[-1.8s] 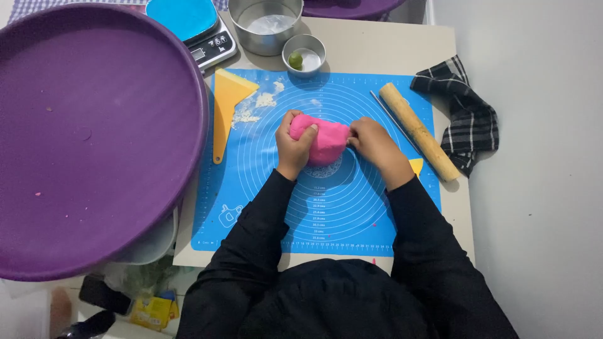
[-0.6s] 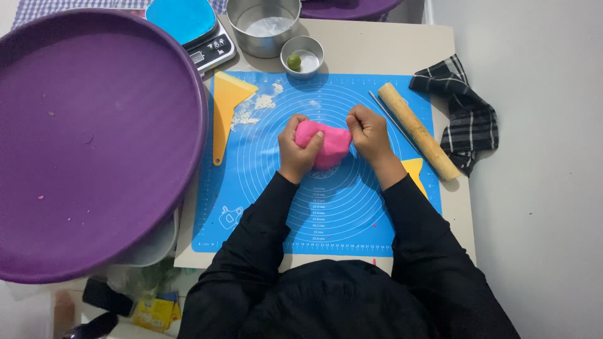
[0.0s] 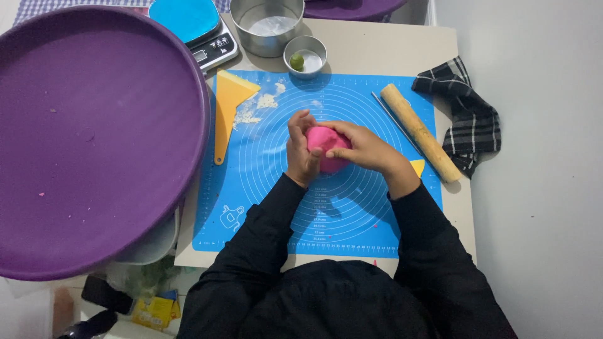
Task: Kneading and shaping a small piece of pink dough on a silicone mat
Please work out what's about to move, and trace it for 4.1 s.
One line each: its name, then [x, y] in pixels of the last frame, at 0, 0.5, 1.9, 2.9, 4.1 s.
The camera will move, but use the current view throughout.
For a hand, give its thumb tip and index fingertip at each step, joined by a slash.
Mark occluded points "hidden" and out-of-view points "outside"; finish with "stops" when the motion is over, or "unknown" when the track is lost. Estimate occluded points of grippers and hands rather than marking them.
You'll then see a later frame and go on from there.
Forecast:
pink dough: [327, 148] [320, 146] [322, 135] [331, 148] [319, 146]
left hand: [317, 154]/[307, 113] [305, 141]/[298, 109] [296, 122]/[310, 118] [341, 144]/[331, 149] [316, 135]/[307, 111]
right hand: [323, 156]/[317, 128] [318, 140]/[323, 130] [339, 128]/[332, 125] [348, 121]/[334, 140] [323, 158]/[326, 132]

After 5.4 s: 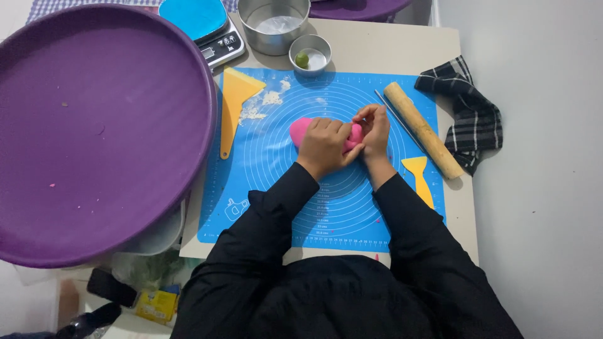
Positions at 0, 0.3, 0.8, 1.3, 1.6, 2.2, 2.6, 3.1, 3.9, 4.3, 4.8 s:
pink dough: [326, 135] [327, 134] [332, 140] [303, 122] [320, 130] [329, 149] [336, 153] [323, 136] [341, 137] [311, 126] [344, 137]
left hand: [362, 144]/[347, 132] [359, 143]/[342, 140] [335, 140]/[330, 145] [273, 119]/[287, 131] [286, 131]/[305, 134] [320, 144]/[327, 144] [334, 141]/[322, 152] [378, 159]/[372, 130] [355, 152]/[337, 118] [327, 126]/[301, 100] [357, 149]/[349, 119]
right hand: [382, 104]/[362, 116] [392, 104]/[364, 115] [391, 102]/[364, 115] [379, 100]/[360, 116] [358, 167]/[352, 114] [331, 134]/[335, 143] [338, 128]/[343, 143] [354, 117]/[343, 128] [372, 107]/[352, 116] [367, 106]/[352, 117] [361, 109]/[347, 119]

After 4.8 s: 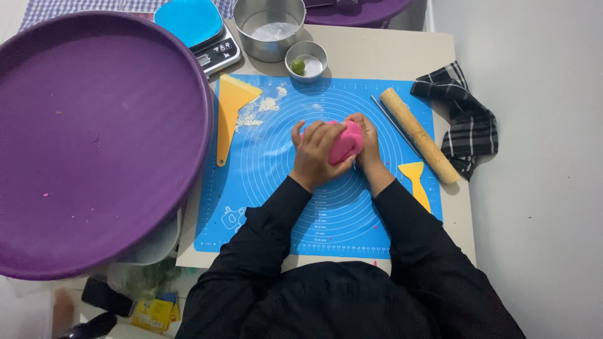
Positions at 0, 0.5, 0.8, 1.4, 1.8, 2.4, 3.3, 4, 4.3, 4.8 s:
pink dough: [341, 142] [326, 141] [322, 145] [326, 151] [304, 134] [345, 140] [335, 153] [328, 158] [330, 159] [335, 157]
left hand: [354, 154]/[346, 124] [354, 149]/[339, 122] [346, 152]/[331, 136] [335, 155]/[322, 149] [297, 122]/[294, 126] [350, 145]/[339, 143] [341, 147]/[333, 149] [332, 165]/[327, 151] [336, 166]/[330, 156] [330, 142]/[321, 122]
right hand: [358, 113]/[344, 124] [352, 115]/[343, 124] [353, 112]/[343, 122] [353, 112]/[342, 124] [350, 114]/[341, 124] [365, 132]/[345, 116] [334, 131]/[336, 142] [324, 146]/[335, 144] [324, 150]/[331, 141] [348, 141]/[340, 123]

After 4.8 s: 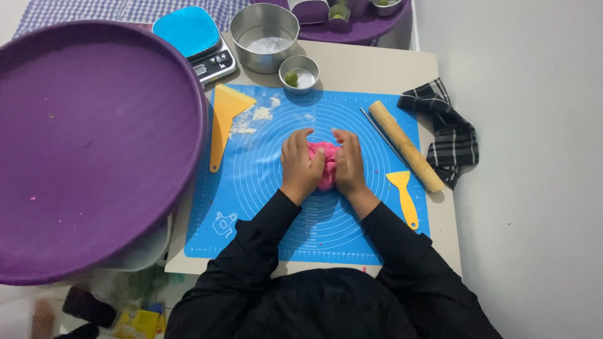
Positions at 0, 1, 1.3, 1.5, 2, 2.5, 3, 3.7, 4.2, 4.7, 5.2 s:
pink dough: [325, 165] [335, 177] [337, 180] [337, 178] [331, 168] [331, 169] [336, 171] [331, 158] [327, 166] [330, 170] [338, 168]
left hand: [321, 151]/[313, 131] [346, 188]/[343, 164] [357, 205]/[352, 155] [347, 193]/[343, 142] [340, 171]/[333, 151] [335, 178]/[334, 150] [338, 194]/[334, 141] [339, 176]/[318, 147] [314, 154]/[310, 138] [316, 153]/[319, 141] [362, 202]/[355, 160]
right hand: [338, 150]/[331, 132] [337, 149]/[329, 157] [339, 149]/[341, 169] [338, 153]/[341, 166] [341, 143]/[351, 129] [341, 154]/[333, 154] [341, 145]/[335, 156] [366, 153]/[342, 138] [333, 189]/[331, 152] [336, 162]/[337, 157] [350, 155]/[344, 149]

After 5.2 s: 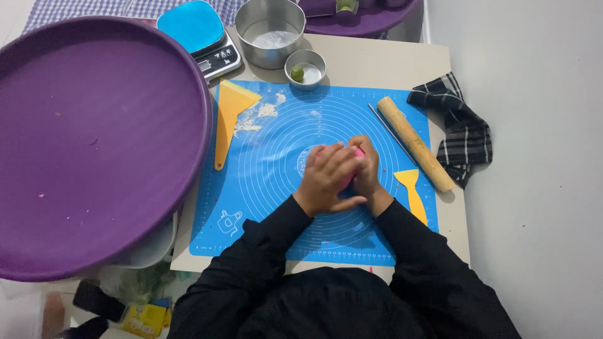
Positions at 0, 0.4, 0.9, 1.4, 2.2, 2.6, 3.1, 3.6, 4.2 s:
pink dough: [345, 168] [344, 164] [337, 159] [332, 160] [329, 160] [325, 160] [326, 160] [326, 160] [319, 153]
left hand: [370, 203]/[362, 159] [365, 177]/[356, 140] [353, 170]/[343, 144] [346, 166]/[333, 146] [339, 161]/[327, 140] [338, 165]/[328, 142] [340, 162]/[328, 138] [339, 155]/[326, 142] [330, 162]/[317, 141]
right hand: [357, 154]/[351, 147] [357, 138]/[355, 134] [350, 144]/[359, 132] [349, 145]/[348, 139] [362, 142]/[353, 129] [340, 162]/[336, 130] [340, 163]/[348, 128] [363, 146]/[353, 124] [369, 143]/[355, 124]

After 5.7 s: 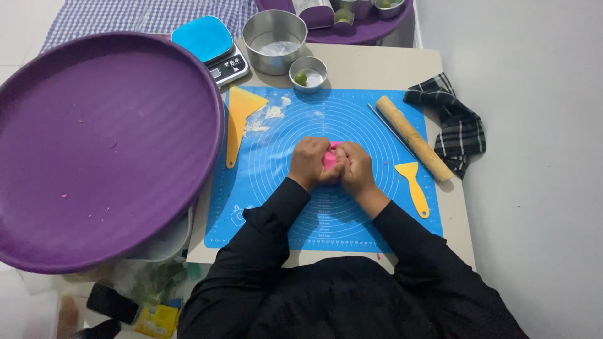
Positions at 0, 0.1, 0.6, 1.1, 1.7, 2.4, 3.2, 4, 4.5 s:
pink dough: [331, 161] [331, 161] [330, 162] [334, 162] [334, 160] [334, 162] [340, 159] [341, 153] [342, 161]
left hand: [344, 165]/[327, 152] [343, 161]/[327, 152] [344, 158]/[327, 152] [338, 147]/[326, 152] [337, 141]/[324, 143] [334, 142]/[326, 146] [340, 166]/[333, 146] [322, 133]/[319, 132] [337, 148]/[339, 137]
right hand: [337, 150]/[336, 159] [338, 148]/[339, 161] [340, 147]/[342, 162] [346, 145]/[340, 153] [351, 142]/[343, 141] [345, 142]/[330, 134] [346, 171]/[345, 152] [349, 154]/[347, 143] [386, 144]/[380, 142]

